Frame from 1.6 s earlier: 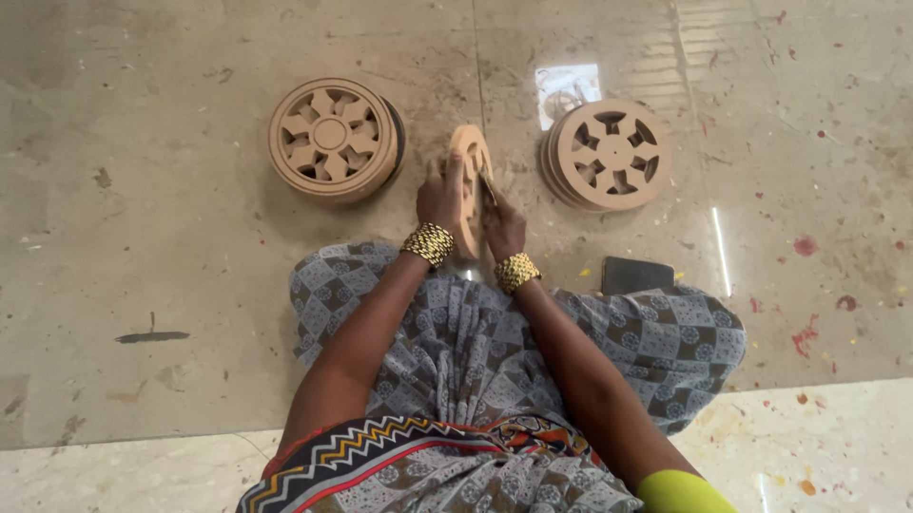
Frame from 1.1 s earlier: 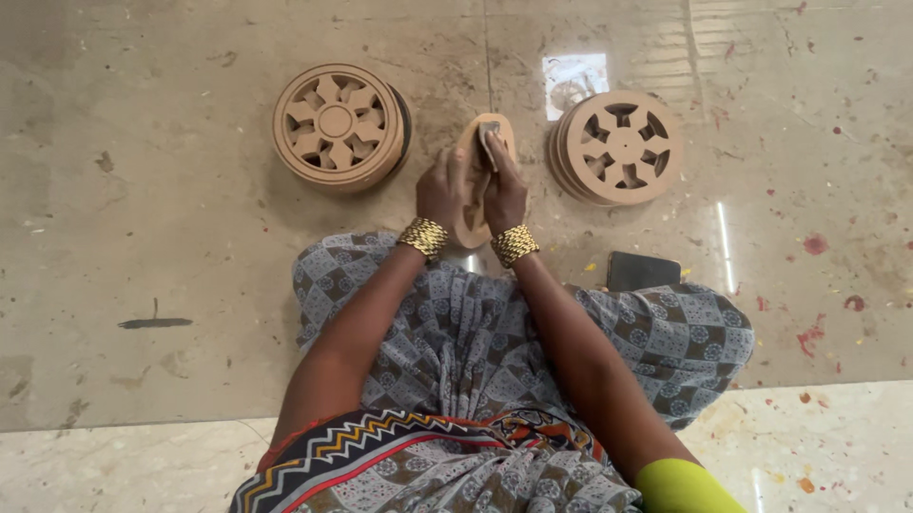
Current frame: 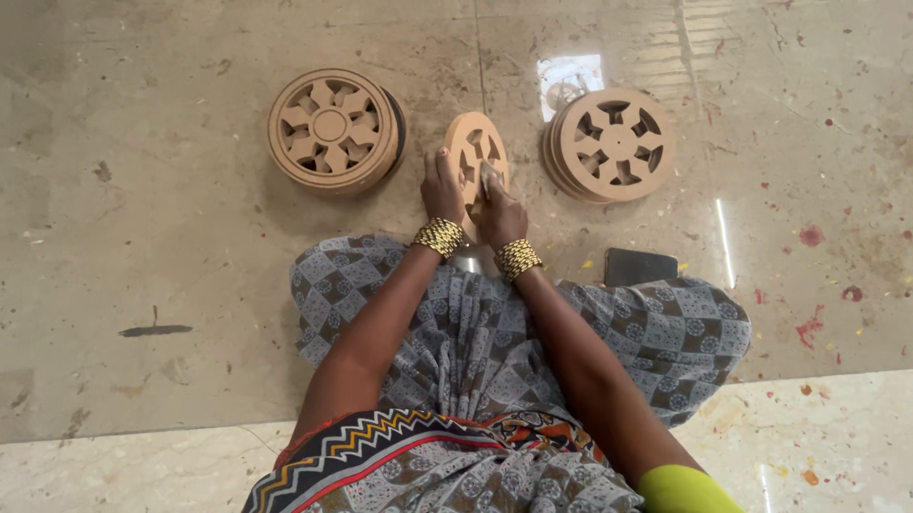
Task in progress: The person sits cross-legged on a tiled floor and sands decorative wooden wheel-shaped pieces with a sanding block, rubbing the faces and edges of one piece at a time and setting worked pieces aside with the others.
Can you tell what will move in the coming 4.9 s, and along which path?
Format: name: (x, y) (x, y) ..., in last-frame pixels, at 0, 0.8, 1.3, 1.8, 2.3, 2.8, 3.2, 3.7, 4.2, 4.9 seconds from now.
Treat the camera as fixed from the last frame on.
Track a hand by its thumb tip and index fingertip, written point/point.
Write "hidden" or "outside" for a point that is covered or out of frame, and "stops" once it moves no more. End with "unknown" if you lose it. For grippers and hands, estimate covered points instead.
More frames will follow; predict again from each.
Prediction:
carved wooden wheel: (476, 174) (495, 176) (506, 176) (485, 168) (503, 182) (495, 168) (498, 173) (498, 180) (494, 166) (482, 169)
dark grey sandpaper piece: (488, 177) (536, 137) (532, 129) (479, 144) (535, 143) (483, 147) (542, 143) (530, 140) (492, 139) (496, 134)
left hand: (441, 142)/(451, 145) (488, 171)/(474, 157) (497, 185)/(483, 170) (489, 166)/(475, 161) (495, 184)/(483, 168) (495, 172)/(483, 168) (489, 174)/(476, 155) (489, 192)/(477, 170) (496, 172)/(488, 157) (492, 168)/(479, 150)
right hand: (471, 200)/(482, 164) (536, 144)/(527, 117) (543, 147)/(534, 123) (505, 169)/(483, 143) (549, 163)/(539, 130) (505, 166)/(485, 145) (540, 159)/(529, 139) (533, 162)/(525, 138) (522, 160)/(500, 140) (526, 143)/(506, 123)

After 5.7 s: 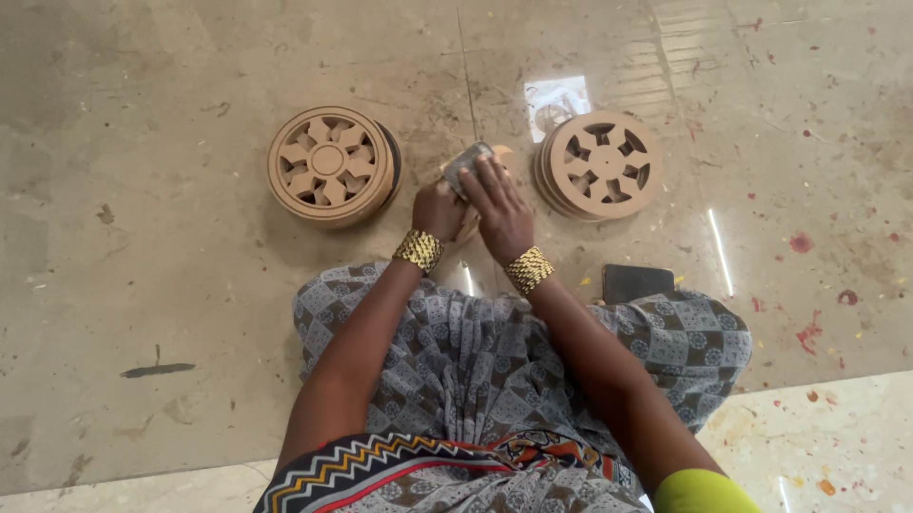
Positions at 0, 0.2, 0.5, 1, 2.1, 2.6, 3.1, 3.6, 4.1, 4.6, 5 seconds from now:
carved wooden wheel: (472, 192) (484, 197) (463, 204) (467, 194) (468, 181) (476, 176) (487, 195) (455, 185) (471, 197) (477, 174) (575, 155)
dark grey sandpaper piece: (468, 168) (508, 160) (477, 150) (474, 159) (467, 205) (470, 224) (515, 171) (459, 202) (468, 167) (529, 179) (651, 145)
left hand: (480, 182)/(467, 181) (477, 201)/(464, 181) (465, 178)/(454, 164) (448, 165)/(455, 169) (449, 153)/(451, 166) (462, 144)/(453, 138) (511, 173)/(494, 155) (437, 153)/(430, 138) (461, 148)/(452, 145) (444, 144)/(432, 130) (541, 142)/(533, 138)
right hand: (503, 188)/(470, 164) (522, 176)/(506, 152) (509, 169)/(493, 142) (463, 185)/(471, 151) (468, 227)/(470, 210) (477, 234)/(477, 241) (530, 180)/(524, 162) (461, 219)/(456, 193) (472, 179)/(470, 155) (526, 182)/(519, 182) (639, 158)/(632, 149)

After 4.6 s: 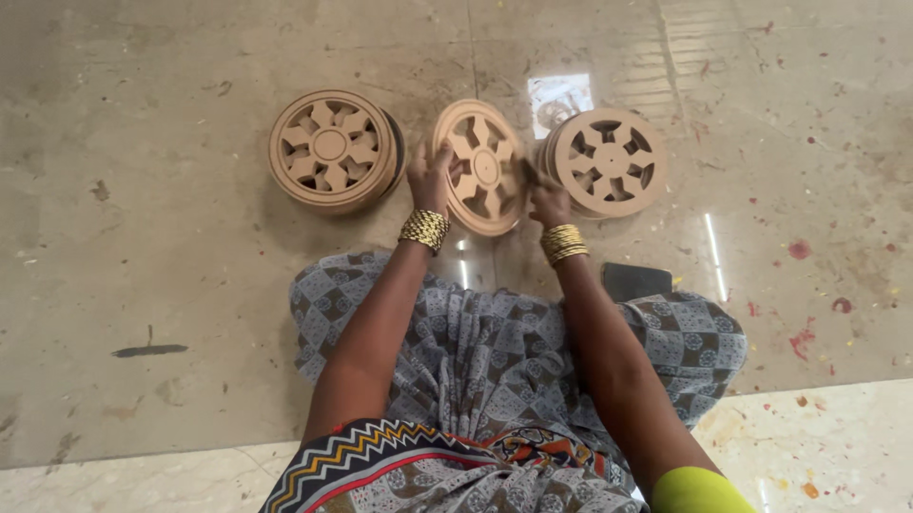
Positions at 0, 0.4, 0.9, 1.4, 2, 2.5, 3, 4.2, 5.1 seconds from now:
carved wooden wheel: (481, 167) (580, 152) (607, 152) stops
carved wooden wheel: (330, 145) (330, 145) (330, 145) (330, 145) (332, 143) (346, 143) (364, 120) (493, 179) (507, 184)
dark grey sandpaper piece: (532, 174) (655, 146) (631, 171) (519, 133) (393, 139) (402, 148) (420, 147) (496, 169) (528, 134)
left hand: (449, 134)/(437, 120) (546, 137)/(537, 133) (589, 168)/(569, 132) (509, 139)/(498, 110) (292, 153)/(271, 155) (308, 147)/(285, 159) (311, 94)/(288, 105) (488, 121)/(484, 103) (506, 171)/(492, 144)
right hand: (529, 177)/(521, 177) (643, 158)/(636, 148) (640, 160)/(643, 142) (520, 142)/(511, 140) (394, 136)/(387, 137) (404, 142)/(396, 141) (422, 142)/(413, 135) (491, 181)/(496, 151) (524, 147)/(518, 122)

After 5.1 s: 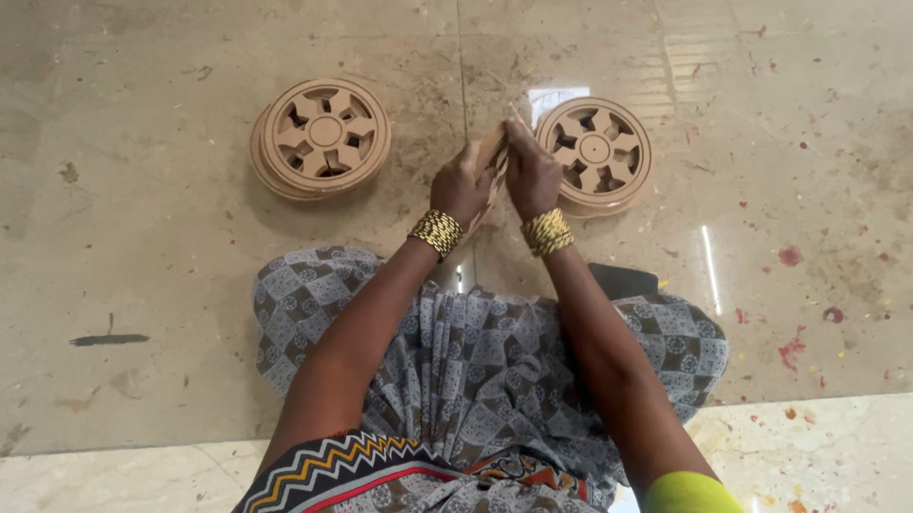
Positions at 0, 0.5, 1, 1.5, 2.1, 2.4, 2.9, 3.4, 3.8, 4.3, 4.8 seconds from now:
carved wooden wheel: (488, 177) (484, 181) (486, 187) (469, 190) (465, 189) (475, 187) (487, 192) (466, 179) (470, 175) (483, 173) (461, 186)
dark grey sandpaper piece: (512, 128) (501, 135) (526, 146) (501, 146) (475, 150) (518, 148) (523, 187) (463, 153) (499, 138) (527, 152) (499, 152)
left hand: (490, 167)/(476, 139) (492, 175)/(474, 163) (480, 188)/(466, 168) (459, 181)/(446, 163) (471, 178)/(457, 161) (464, 180)/(446, 163) (468, 197)/(458, 179) (463, 177)/(453, 158) (469, 167)/(454, 148) (478, 180)/(465, 158) (471, 163)/(465, 144)
right hand: (508, 141)/(502, 115) (514, 156)/(491, 138) (525, 159)/(523, 141) (514, 169)/(502, 138) (515, 165)/(490, 144) (518, 164)/(511, 135) (521, 175)/(509, 166) (500, 169)/(474, 144) (517, 160)/(501, 133) (528, 169)/(521, 160) (506, 168)/(496, 143)

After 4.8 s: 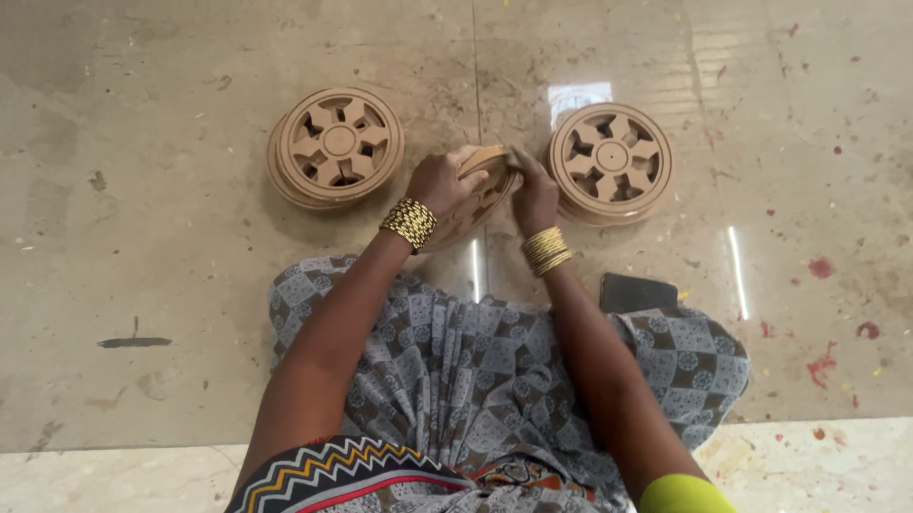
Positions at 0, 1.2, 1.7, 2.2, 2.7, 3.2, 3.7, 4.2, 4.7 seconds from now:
carved wooden wheel: (475, 194) (473, 174) (483, 187) (481, 185) (479, 178) (515, 189) (506, 180) (501, 185) (508, 186)
dark grey sandpaper piece: (514, 158) (480, 191) (498, 162) (494, 176) (487, 189) (531, 148) (537, 149) (504, 156) (560, 150)
left hand: (486, 171)/(479, 151) (473, 136)/(461, 131) (479, 154)/(472, 138) (475, 151)/(469, 141) (481, 152)/(467, 136) (523, 194)/(517, 169) (510, 187)/(502, 161) (513, 182)/(503, 168) (500, 196)/(493, 168)
right hand: (521, 174)/(511, 149) (479, 197)/(479, 173) (498, 185)/(502, 151) (487, 196)/(484, 194) (492, 195)/(485, 189) (540, 162)/(537, 144) (544, 157)/(538, 142) (535, 172)/(515, 153) (554, 156)/(556, 141)

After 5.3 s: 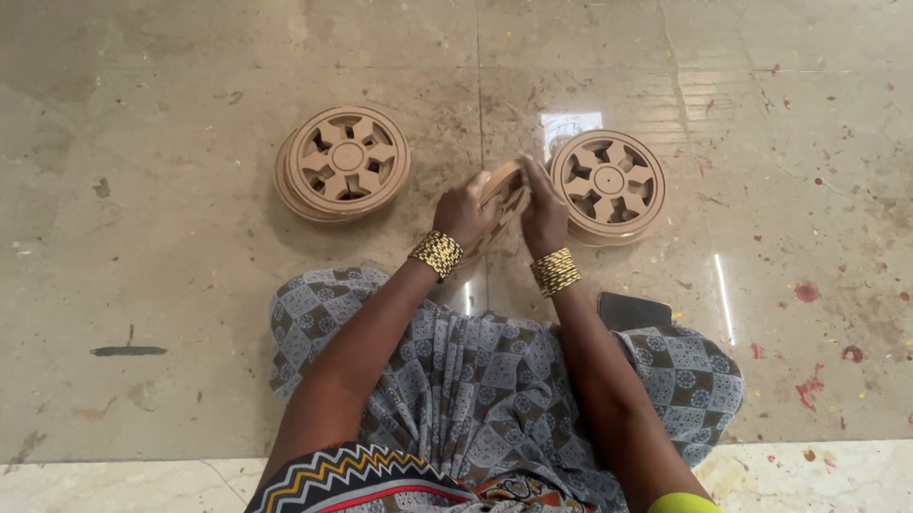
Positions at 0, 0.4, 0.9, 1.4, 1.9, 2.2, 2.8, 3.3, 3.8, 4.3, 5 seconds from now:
carved wooden wheel: (496, 202) (514, 204) (494, 205) (485, 212) (517, 208) (490, 207) (501, 205) (514, 207) (491, 211) (482, 201) (488, 209)
dark grey sandpaper piece: (525, 167) (542, 175) (498, 172) (504, 169) (547, 204) (507, 168) (541, 172) (535, 219) (510, 167) (485, 213) (502, 188)
left hand: (499, 196)/(489, 172) (509, 213)/(504, 188) (504, 197)/(495, 178) (498, 188)/(485, 168) (517, 216)/(510, 192) (502, 190)/(484, 172) (502, 200)/(492, 175) (508, 216)/(501, 194) (502, 197)/(490, 166) (483, 156)/(479, 160) (488, 170)/(488, 173)
right hand: (530, 191)/(521, 164) (541, 193)/(530, 174) (533, 186)/(514, 164) (517, 181)/(504, 164) (545, 197)/(537, 183) (520, 183)/(506, 164) (540, 191)/(542, 160) (546, 205)/(538, 181) (536, 189)/(517, 160) (484, 216)/(489, 186) (497, 202)/(505, 175)

